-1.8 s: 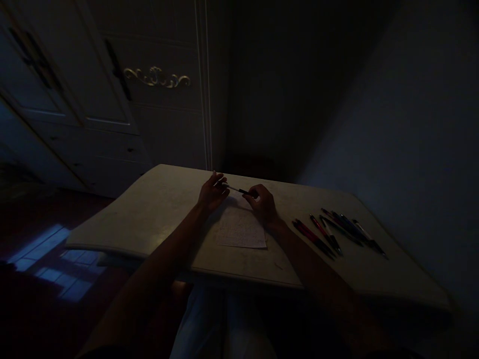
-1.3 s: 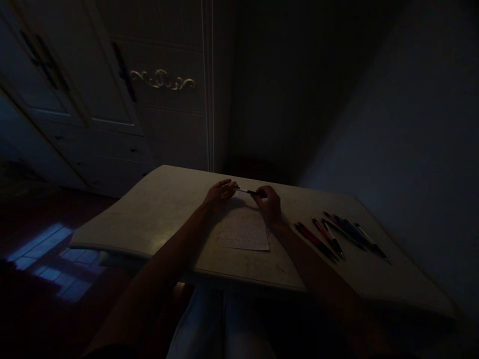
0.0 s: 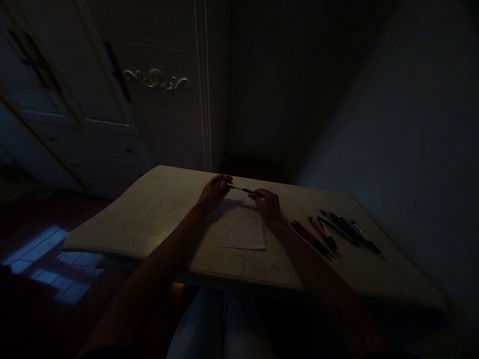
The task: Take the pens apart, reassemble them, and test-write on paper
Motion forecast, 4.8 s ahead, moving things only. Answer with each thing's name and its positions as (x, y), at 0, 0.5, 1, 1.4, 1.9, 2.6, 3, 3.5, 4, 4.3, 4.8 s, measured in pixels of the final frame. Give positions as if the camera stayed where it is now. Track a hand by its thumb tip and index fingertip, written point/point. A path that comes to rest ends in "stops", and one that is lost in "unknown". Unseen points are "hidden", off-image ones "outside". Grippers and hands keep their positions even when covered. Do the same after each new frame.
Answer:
white and black pen: (239, 188) (238, 187) (221, 181) (217, 183) (216, 187) (222, 219) (226, 212) (223, 200) (224, 198) (226, 195) (216, 199)
left hand: (227, 183)/(222, 177) (224, 182)/(218, 175) (215, 177)/(215, 175) (215, 179)/(216, 177) (216, 177)/(217, 177) (240, 200)/(238, 202) (241, 191)/(241, 193) (232, 182)/(230, 182) (229, 180)/(228, 179) (226, 179)/(227, 176) (212, 176)/(214, 175)
right hand: (249, 194)/(250, 196) (247, 195)/(250, 187) (249, 196)/(249, 198) (247, 198)/(247, 201) (246, 195)/(245, 197) (245, 193)/(231, 198) (248, 188)/(236, 201) (252, 183)/(230, 194) (253, 182)/(236, 195) (250, 187)/(236, 199) (254, 185)/(240, 197)

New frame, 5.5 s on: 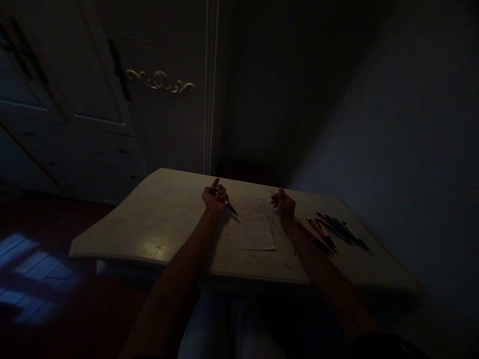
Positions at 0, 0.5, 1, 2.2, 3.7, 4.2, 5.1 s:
white and black pen: (225, 201) (225, 202) (226, 204) (218, 198) (231, 202) (240, 202) (246, 196)
left hand: (214, 187)/(215, 179) (214, 186)/(214, 183) (220, 187)/(220, 183) (208, 183)/(207, 179) (220, 188)/(219, 185) (231, 188)/(231, 183) (237, 181)/(250, 185)
right hand: (280, 189)/(271, 199) (272, 195)/(270, 193) (273, 196)/(272, 195) (269, 195)/(265, 198) (254, 202)/(251, 205) (245, 212)/(245, 214) (250, 207)/(251, 209)

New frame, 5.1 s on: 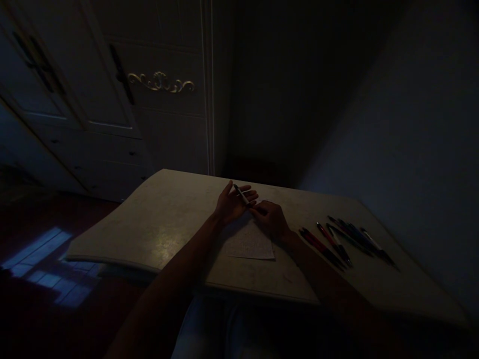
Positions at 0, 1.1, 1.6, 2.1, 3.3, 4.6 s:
white and black pen: (245, 198) (262, 187) (289, 197) (287, 199) (279, 196) (295, 205)
scribbled sheet of paper: (250, 237) (250, 237) (250, 237) (250, 237) (264, 211) (258, 224)
left hand: (235, 182)/(248, 186) (217, 175)/(225, 178) (242, 200)/(239, 192) (254, 219)/(250, 207) (256, 188)/(264, 197) (256, 199)/(255, 201)
right hand: (249, 210)/(251, 212) (262, 197)/(263, 199) (273, 197)/(276, 198) (272, 200)/(274, 201) (270, 199)/(273, 185) (275, 197)/(275, 201)

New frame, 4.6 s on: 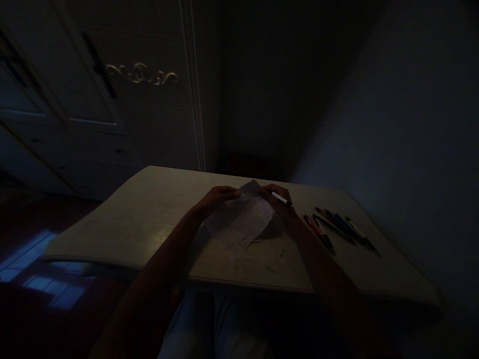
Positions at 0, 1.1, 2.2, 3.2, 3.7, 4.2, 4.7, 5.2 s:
white and black pen: (279, 197) (277, 196) (258, 201) (253, 204) (260, 198) (268, 195) stops
scribbled sheet of paper: (240, 217) (250, 213) (255, 231) (257, 230) stops
left hand: (240, 193)/(240, 195) (238, 192)/(231, 194) (233, 203)/(236, 198) (234, 205)/(236, 205) (235, 205)/(236, 205) (239, 207)/(237, 206) (241, 212)/(237, 206) (241, 212)/(237, 207)
right hand: (259, 190)/(260, 194) (262, 190)/(265, 184) (245, 203)/(246, 205) (241, 207)/(241, 211) (253, 200)/(254, 209) (259, 196)/(263, 206) stops

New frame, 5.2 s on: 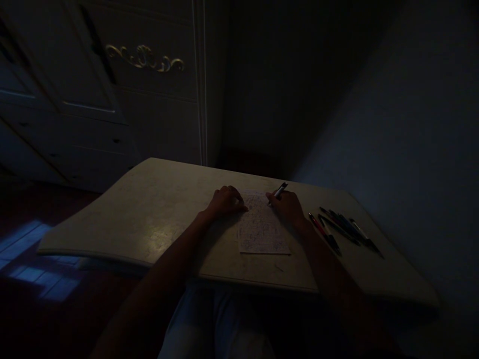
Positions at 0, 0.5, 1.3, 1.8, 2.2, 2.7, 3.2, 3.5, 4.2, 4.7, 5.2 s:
white and black pen: (277, 193) (277, 193) (266, 212) (267, 214) (276, 218) (282, 220) (281, 217) (283, 213) (280, 213) (281, 214) (285, 208)
scribbled sheet of paper: (261, 224) (259, 221) (257, 222) (252, 219) (252, 219) (250, 219) (251, 218) (254, 218) stops
left hand: (246, 209)/(242, 203) (243, 205)/(241, 203) (238, 199)/(240, 195) (233, 198)/(239, 197) (233, 198)/(239, 198) (232, 198)/(238, 197) (232, 198)/(238, 198) (232, 199)/(238, 199) (234, 198)/(238, 198) (234, 198)/(238, 199) (244, 202)/(241, 199)
right hand: (268, 194)/(270, 202) (268, 192)/(270, 201) (254, 225)/(262, 228) (255, 228)/(258, 228) (261, 229)/(262, 230) (264, 226)/(265, 230) (264, 222)/(264, 225) (267, 215)/(267, 222) (266, 216)/(268, 223) (266, 216)/(269, 223) (272, 206)/(272, 211)

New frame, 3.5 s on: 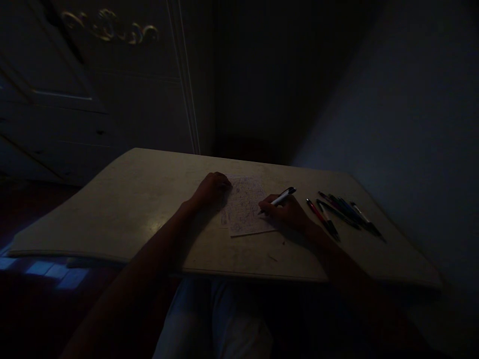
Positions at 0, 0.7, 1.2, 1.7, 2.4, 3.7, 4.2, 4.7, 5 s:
white and black pen: (278, 200) (274, 201) (275, 201) (279, 195) (286, 196) (288, 192) (287, 192) stops
scribbled sheet of paper: (248, 207) (248, 207) (248, 208) (250, 206) (245, 178) (255, 205) stops
left hand: (223, 188)/(231, 188) (226, 188)/(230, 188) (226, 188)/(230, 188) (236, 191)/(233, 188) (226, 167)/(224, 172) (239, 188)/(232, 197) (242, 193)/(242, 184) (243, 191)/(238, 193) (244, 189)/(240, 195)
right hand: (259, 204)/(261, 211) (258, 204)/(261, 212) (259, 204)/(263, 212) (265, 193)/(266, 199) (275, 188)/(270, 183) (270, 189)/(270, 181) (265, 195)/(268, 183) (266, 186)/(265, 188) (264, 188)/(265, 187)

